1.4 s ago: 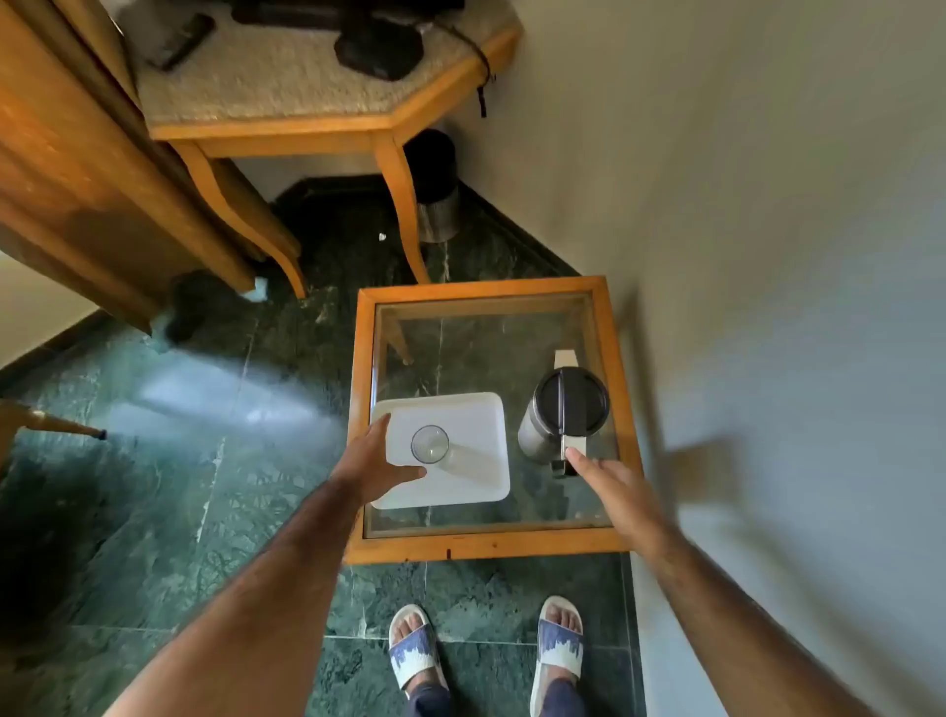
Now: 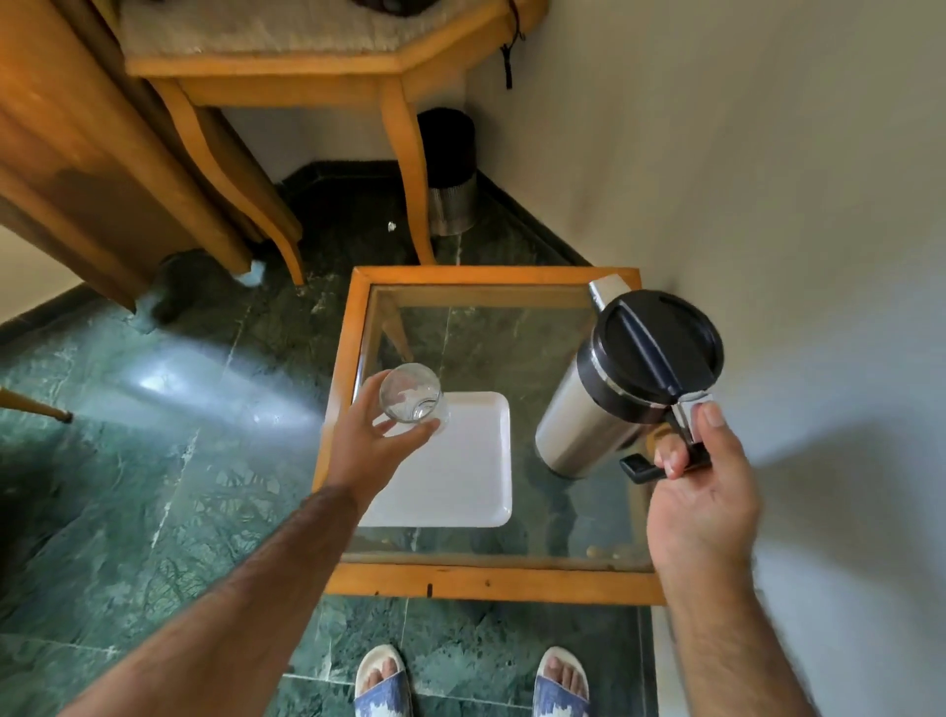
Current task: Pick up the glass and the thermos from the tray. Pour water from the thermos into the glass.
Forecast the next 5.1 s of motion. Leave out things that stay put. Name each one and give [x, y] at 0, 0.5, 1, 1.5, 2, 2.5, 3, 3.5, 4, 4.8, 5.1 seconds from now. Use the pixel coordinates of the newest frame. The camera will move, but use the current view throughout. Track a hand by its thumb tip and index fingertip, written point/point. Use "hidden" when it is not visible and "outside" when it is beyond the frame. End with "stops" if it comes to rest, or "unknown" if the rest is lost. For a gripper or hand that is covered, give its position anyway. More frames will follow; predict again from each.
clear drinking glass: [412, 398] [348, 142] hidden hidden hidden hidden hidden hidden hidden hidden hidden
steel thermos with black lid and handle: [621, 387] [839, 75] hidden hidden hidden hidden hidden hidden hidden hidden hidden
left hand: [440, 424]/[410, 376] [407, 181]/[339, 80] unknown
right hand: [703, 411]/[687, 446] outside unknown

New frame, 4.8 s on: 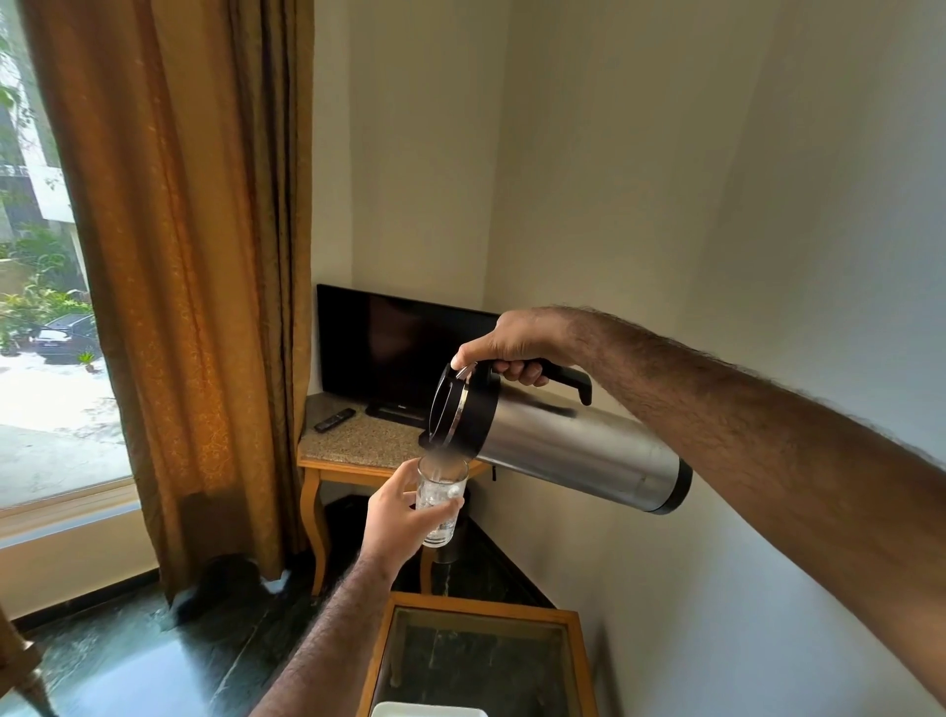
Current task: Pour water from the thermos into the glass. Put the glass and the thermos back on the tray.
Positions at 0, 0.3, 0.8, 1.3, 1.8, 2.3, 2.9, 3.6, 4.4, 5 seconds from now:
clear drinking glass: [439, 501] [437, 499] [438, 498] [441, 500] [438, 499] [439, 497] [441, 494] [446, 562] [437, 696] outside
steel thermos with black lid and handle: [559, 439] [557, 438] [563, 442] [564, 443] [560, 448] [558, 457] [533, 484] [552, 538] [543, 664] [544, 698]
left hand: [462, 503]/[441, 470] [461, 502]/[439, 468] [461, 504]/[439, 467] [463, 503]/[442, 469] [462, 501]/[439, 469] [462, 498]/[439, 465] [461, 501]/[437, 464] [466, 580]/[442, 550] outside/[437, 682] outside
right hand: [457, 365]/[502, 361] [453, 362]/[498, 357] [461, 364]/[506, 361] [463, 366]/[509, 364] [463, 369]/[509, 369] [471, 374]/[516, 377] [535, 359]/[560, 411] [578, 511]/[569, 529] [575, 682]/[566, 686] outside

